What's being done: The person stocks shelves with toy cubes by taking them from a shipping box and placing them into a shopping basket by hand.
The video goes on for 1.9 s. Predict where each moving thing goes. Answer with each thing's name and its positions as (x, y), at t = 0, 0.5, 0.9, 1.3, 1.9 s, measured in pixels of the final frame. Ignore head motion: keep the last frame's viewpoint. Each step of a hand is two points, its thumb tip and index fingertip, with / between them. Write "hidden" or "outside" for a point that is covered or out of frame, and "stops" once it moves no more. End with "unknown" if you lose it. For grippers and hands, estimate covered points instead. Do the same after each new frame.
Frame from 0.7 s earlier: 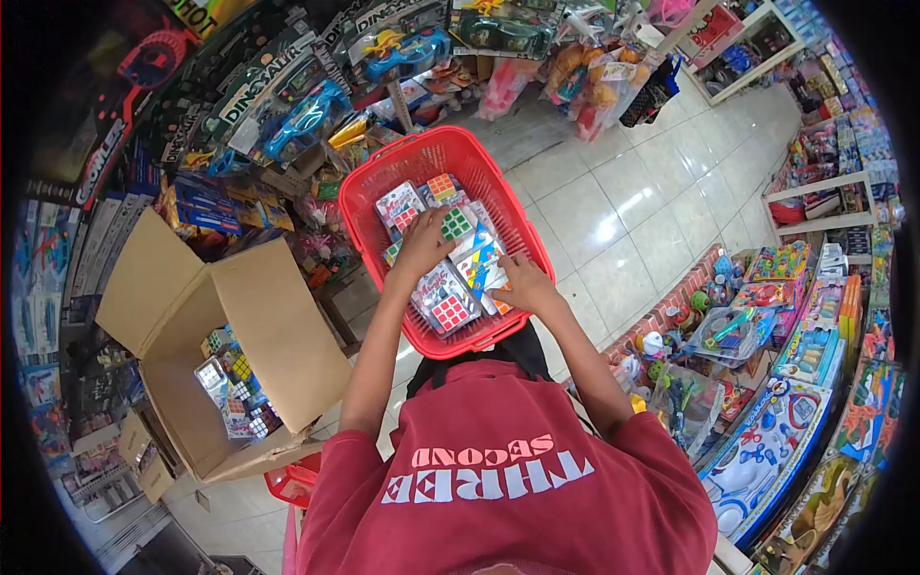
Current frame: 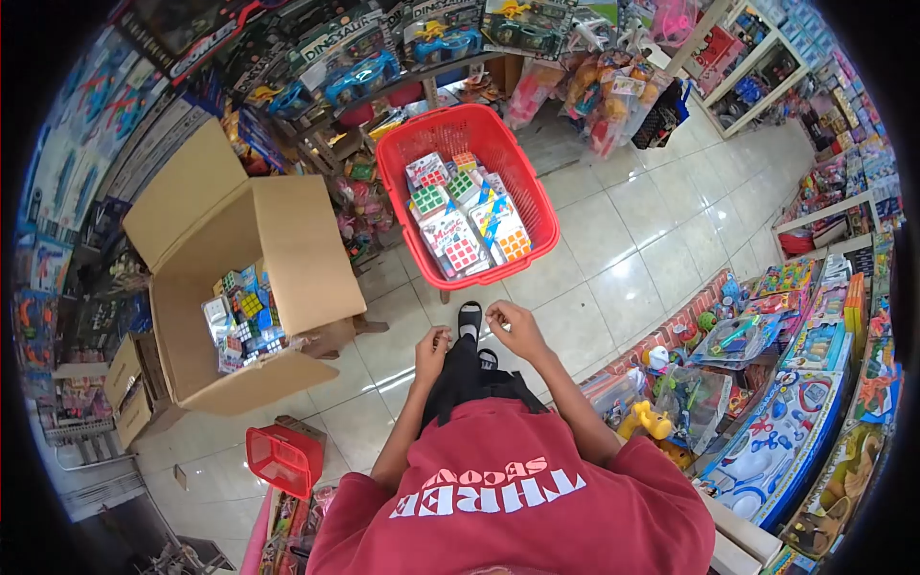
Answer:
left hand: (446, 335)/(449, 330) (416, 396)/(418, 396) (357, 420)/(361, 421) (287, 430)/(289, 423) (189, 344)/(190, 336)
right hand: (490, 321)/(493, 316) (502, 381)/(506, 383) (414, 392)/(419, 392) (320, 425)/(326, 419) (194, 350)/(196, 338)

